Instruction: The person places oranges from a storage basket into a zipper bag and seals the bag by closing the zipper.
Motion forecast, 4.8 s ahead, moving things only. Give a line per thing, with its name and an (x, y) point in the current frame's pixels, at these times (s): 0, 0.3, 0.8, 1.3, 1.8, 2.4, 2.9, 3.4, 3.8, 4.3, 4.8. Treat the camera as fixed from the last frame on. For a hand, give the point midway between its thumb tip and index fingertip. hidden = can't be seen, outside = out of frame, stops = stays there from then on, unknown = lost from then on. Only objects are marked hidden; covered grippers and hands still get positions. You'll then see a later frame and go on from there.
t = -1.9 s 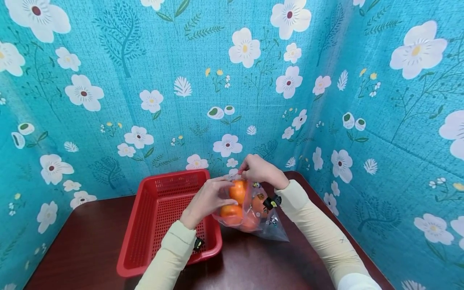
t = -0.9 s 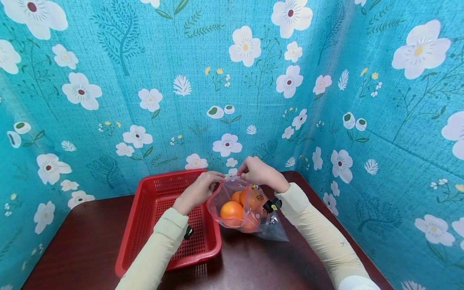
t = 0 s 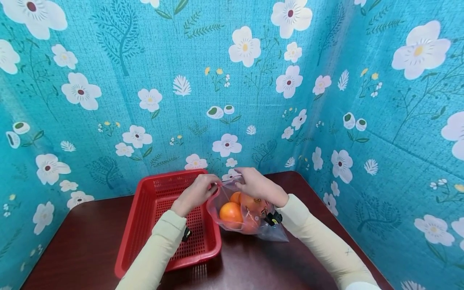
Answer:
clear zipper bag with red seal: (246, 208) (245, 208) (243, 207) (243, 205) (244, 205) (247, 206) (250, 203) (249, 205) (250, 209) (250, 204) (253, 198)
orange: (239, 201) (239, 201) (239, 201) (239, 201) (239, 201) (238, 200) (249, 193) (242, 202) (252, 230) (250, 222) (254, 215)
left hand: (224, 187) (224, 187) (223, 187) (224, 190) (224, 188) (223, 187) (223, 182) (222, 183) (217, 184) (217, 178) (219, 175)
right hand: (237, 179) (240, 174) (243, 205) (239, 218) (242, 220) (262, 217) (271, 198) (281, 184) (288, 177) (288, 173) (293, 164)

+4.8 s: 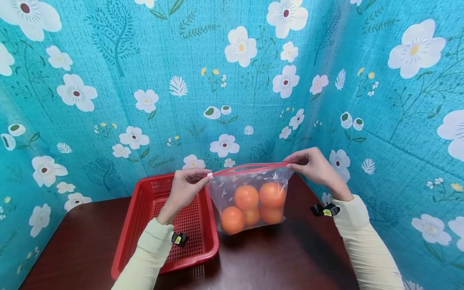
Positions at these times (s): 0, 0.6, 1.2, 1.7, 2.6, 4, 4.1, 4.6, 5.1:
left hand: (216, 176) (222, 182) (217, 179) (216, 179) (216, 181) (221, 188) stops
right hand: (290, 164) (287, 168) (289, 169) (280, 173) (284, 171) (252, 178) (251, 180) (249, 183) (247, 180)

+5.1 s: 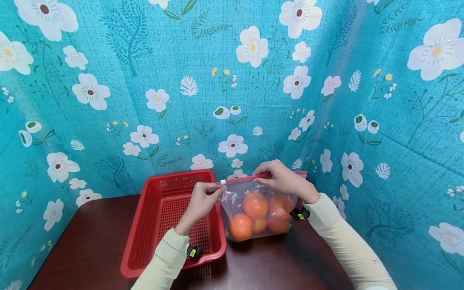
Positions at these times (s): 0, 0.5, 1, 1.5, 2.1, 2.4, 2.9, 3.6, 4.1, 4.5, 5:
right hand: (256, 182) (238, 182) (224, 185) (224, 186) (225, 186) (228, 185) (234, 183) (241, 181) (247, 182) (252, 181) (259, 181)

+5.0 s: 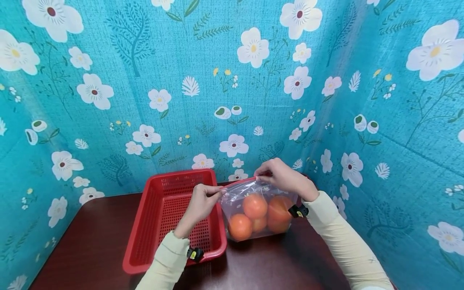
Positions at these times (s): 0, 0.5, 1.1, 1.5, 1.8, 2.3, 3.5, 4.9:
left hand: (229, 190) (228, 190) (229, 191) (229, 191) (228, 191) (226, 192) (225, 191) (227, 209)
right hand: (259, 181) (266, 178) (275, 178) (279, 178) (282, 177) (288, 177) (297, 175) (297, 194)

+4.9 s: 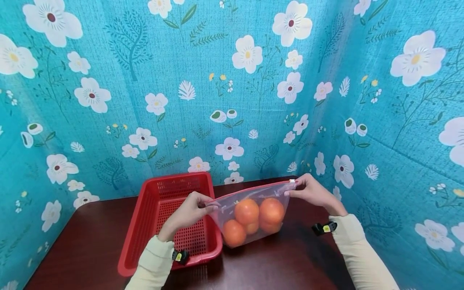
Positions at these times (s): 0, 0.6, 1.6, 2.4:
clear zipper bag with red seal: (252, 212) (260, 226) (252, 218) (252, 214)
orange: (251, 226) (262, 252) (254, 239) (254, 233)
left hand: (223, 210) (226, 205) (215, 189) (210, 186)
right hand: (290, 195) (294, 193) (276, 187) (275, 190)

